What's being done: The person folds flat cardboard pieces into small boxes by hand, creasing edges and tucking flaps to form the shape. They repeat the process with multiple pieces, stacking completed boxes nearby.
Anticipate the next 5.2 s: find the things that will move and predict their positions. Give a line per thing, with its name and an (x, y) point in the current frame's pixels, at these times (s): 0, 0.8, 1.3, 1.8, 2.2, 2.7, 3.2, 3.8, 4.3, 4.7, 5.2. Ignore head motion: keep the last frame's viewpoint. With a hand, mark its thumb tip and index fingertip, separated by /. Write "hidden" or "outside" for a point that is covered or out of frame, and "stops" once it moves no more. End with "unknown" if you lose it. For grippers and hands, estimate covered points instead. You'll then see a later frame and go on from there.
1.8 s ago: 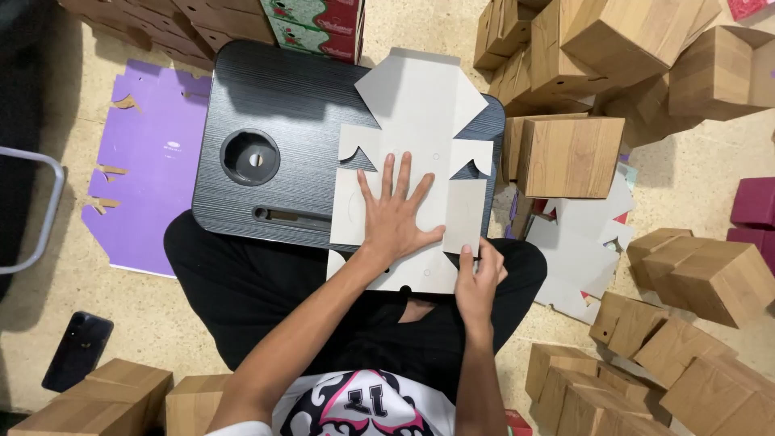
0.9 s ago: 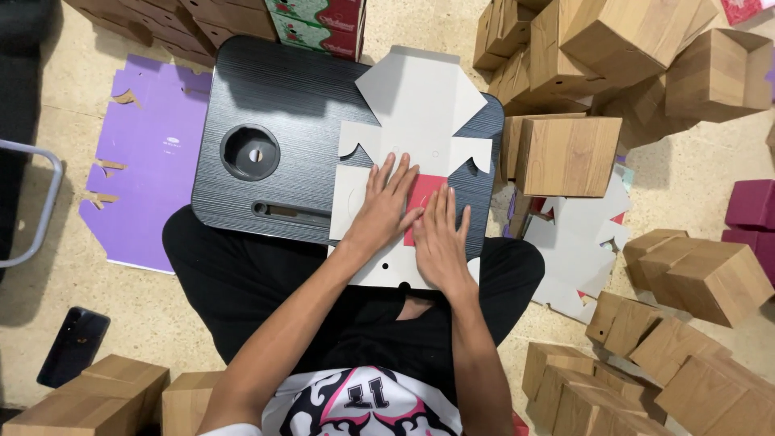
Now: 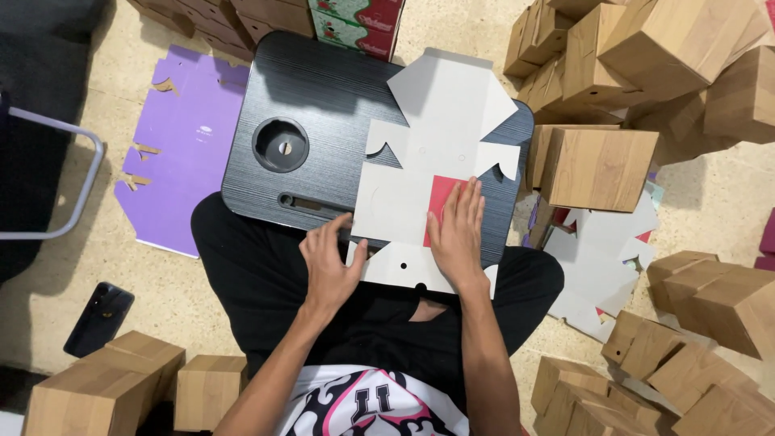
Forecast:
left hand: (365, 245)/(350, 217) (412, 193)/(413, 178) (408, 250)/(413, 215) (441, 265)/(457, 220) (390, 249)/(388, 231) (387, 266)/(386, 226) (399, 232)/(397, 200) (415, 228)/(425, 196) (406, 226)/(406, 193) (381, 219)/(369, 182) (403, 268)/(417, 255)
right hand: (430, 214)/(455, 185) (445, 210)/(462, 177) (445, 210)/(462, 178) (447, 226)/(459, 183) (479, 260)/(485, 233) (436, 296)/(443, 243) (450, 246)/(451, 229) (392, 269)/(416, 217) (413, 261)/(433, 212) (466, 259)/(480, 215) (462, 260)/(466, 258)

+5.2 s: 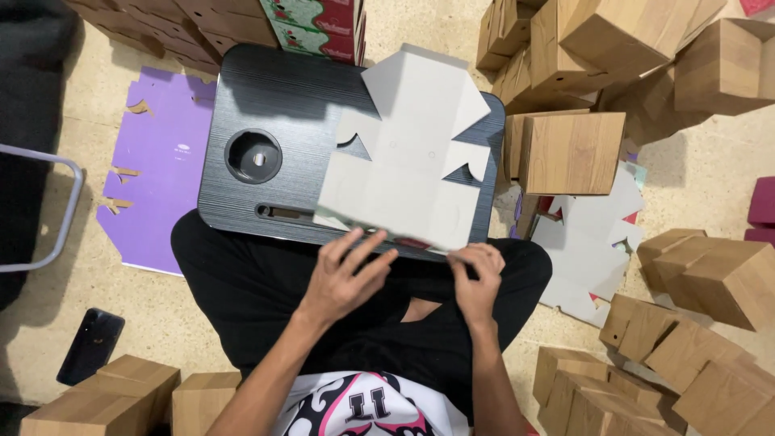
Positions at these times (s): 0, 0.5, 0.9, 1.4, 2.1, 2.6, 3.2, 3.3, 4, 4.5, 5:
white cardboard box blank with red and green print: (407, 167) (373, 188) (367, 187) (378, 214) (410, 193) (399, 195) (403, 183) stops
left hand: (386, 270)/(397, 255) (350, 282)/(353, 283) (291, 256)/(310, 263) (287, 262)/(299, 263) (320, 227)/(328, 221) (275, 209)/(300, 194) (328, 135)/(311, 95) (329, 133)/(308, 92) (323, 128)/(310, 97) (314, 132)/(317, 133) (345, 166)/(341, 152)
right hand: (448, 257)/(451, 254) (388, 304)/(389, 295) (428, 232)/(407, 225) (408, 275)/(389, 269) (442, 259)/(420, 246) (435, 264)/(413, 253) (422, 233)/(419, 218) (414, 224)/(412, 209) (334, 171)/(329, 142) (354, 161)/(346, 157) (355, 165)/(339, 144)

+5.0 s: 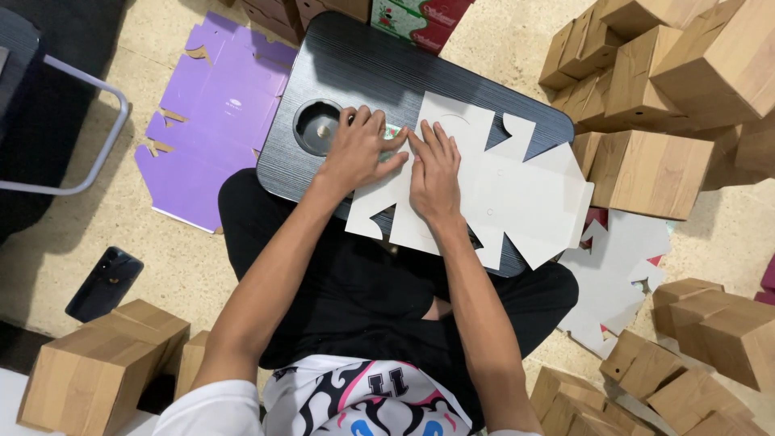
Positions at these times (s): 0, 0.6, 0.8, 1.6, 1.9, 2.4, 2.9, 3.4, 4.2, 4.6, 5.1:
white cardboard box blank with red and green print: (461, 187) (463, 186) (465, 185) (466, 182) (465, 183) (466, 183) (470, 183) (468, 182) (470, 175) (473, 173) (476, 164)
left hand: (408, 157)/(405, 142) (368, 165)/(372, 136) (345, 157)/(339, 111) (378, 188)/(360, 159) (392, 193)/(381, 137) (410, 199)/(412, 155) (370, 214)/(387, 213) (395, 243)/(419, 224) (433, 199)/(434, 196) (432, 201)/(428, 199) (443, 198)/(434, 203)
right hand: (420, 158)/(407, 134) (428, 157)/(408, 136) (425, 159)/(409, 156) (432, 162)/(411, 123) (431, 163)/(411, 123) (429, 162)/(402, 130) (434, 172)/(410, 151) (471, 281)/(489, 235) (498, 244)/(488, 237) (483, 227)/(491, 213) (477, 205)/(468, 187)

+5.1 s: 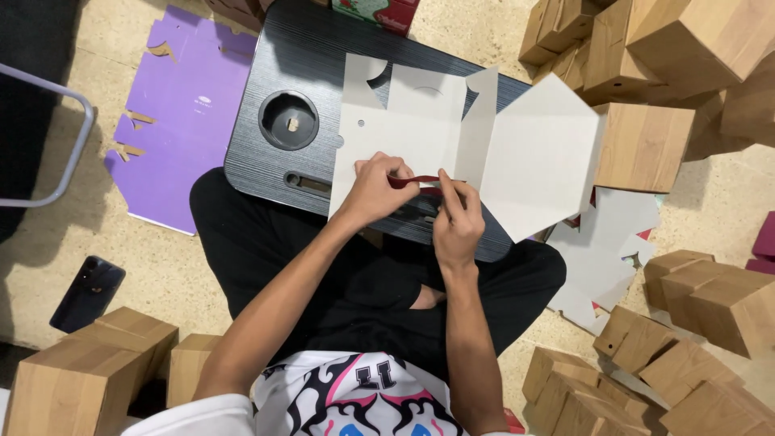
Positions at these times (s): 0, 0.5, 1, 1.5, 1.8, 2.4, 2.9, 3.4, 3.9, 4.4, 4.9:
white cardboard box blank with red and green print: (451, 148) (450, 147) (453, 147) (454, 147) (451, 145) (448, 145) (451, 146) (453, 141) (468, 155) (494, 157) (495, 154)
left hand: (420, 185)/(411, 191) (421, 187)/(405, 188) (425, 166)/(406, 189) (429, 182)/(413, 158) (349, 249)/(356, 188) (383, 185)/(383, 187) (409, 186)/(406, 192) (412, 201)/(409, 190) (418, 225)/(414, 208) (510, 289)/(514, 280) (472, 243)/(478, 243)
right hand: (454, 190)/(443, 172) (440, 187)/(428, 178) (439, 189)/(432, 179) (432, 189)/(432, 172) (425, 187)/(421, 179) (425, 186)/(418, 173) (438, 191)/(417, 172) (443, 185)/(430, 198) (528, 167)/(509, 151) (493, 231)/(486, 208) (537, 230)/(526, 197)

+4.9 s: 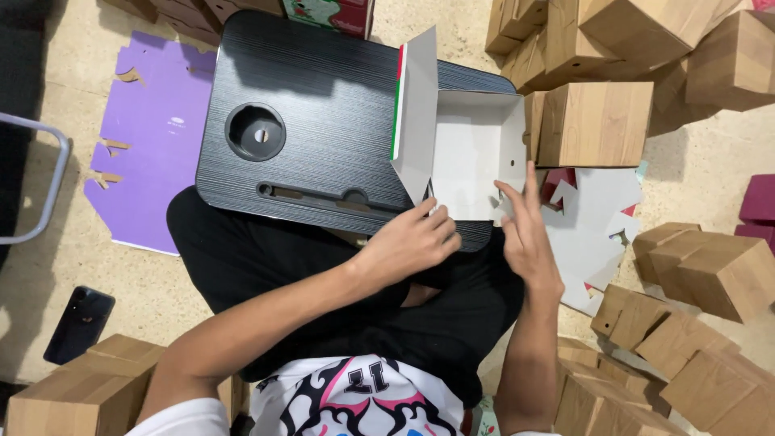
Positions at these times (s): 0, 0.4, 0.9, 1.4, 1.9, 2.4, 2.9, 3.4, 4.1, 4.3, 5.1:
white cardboard box blank with red and green print: (458, 145) (414, 137) (379, 146) (377, 145) (377, 144) (381, 140) (380, 142) (388, 144) (394, 136) stops
left hand: (445, 235)/(450, 234) (395, 220)/(396, 210) (378, 231)/(383, 202) (379, 213)/(394, 194) (403, 205)/(402, 196) (365, 228)/(358, 222) (385, 198)/(398, 191) (390, 205)/(423, 190) (382, 188)/(395, 179) (390, 187)/(400, 181) (400, 176)/(409, 166)
right hand: (508, 216)/(494, 184) (450, 222)/(459, 182) (450, 228)/(424, 200) (467, 215)/(446, 225) (429, 219)/(425, 219) (441, 204)/(430, 204) (439, 202)/(429, 205) (441, 193)/(435, 190) (455, 177)/(448, 170) (445, 178)/(439, 166) (437, 175)/(429, 173)

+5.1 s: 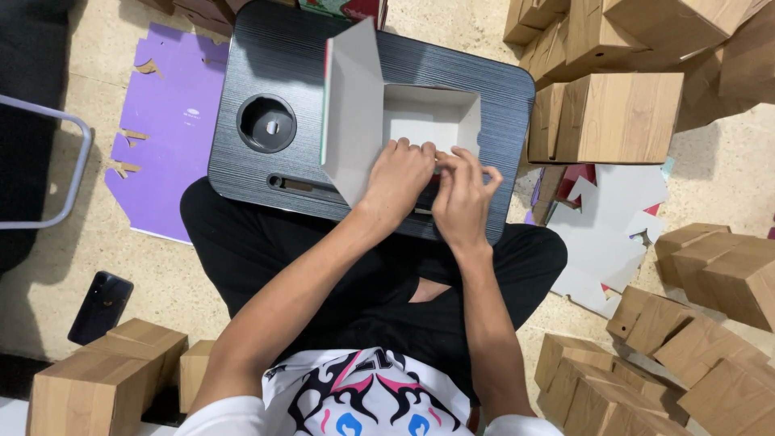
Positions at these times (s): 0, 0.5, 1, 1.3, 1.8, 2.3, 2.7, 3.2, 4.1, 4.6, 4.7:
white cardboard box blank with red and green print: (409, 126) (400, 125) (393, 132) (383, 138) (383, 136) (387, 134) (394, 130) (415, 129) (426, 131) (429, 122) (431, 119)
left hand: (409, 168)/(419, 158) (413, 189)/(446, 150) (365, 218)/(383, 186) (382, 193)/(389, 187) (383, 187)/(388, 180) (395, 180)/(401, 173) (394, 182)/(401, 173) (377, 136)/(365, 108) (384, 136)/(378, 100) (359, 89)/(349, 45) (366, 94)/(362, 59)
right hand: (447, 168)/(438, 166) (435, 172)/(434, 175) (424, 178)/(419, 175) (420, 184)/(416, 184) (416, 181)/(414, 185) (412, 183)/(410, 186) (409, 188)/(405, 183) (373, 205)/(365, 191) (465, 148)/(485, 123) (517, 125)/(547, 93) (516, 130)/(538, 100)

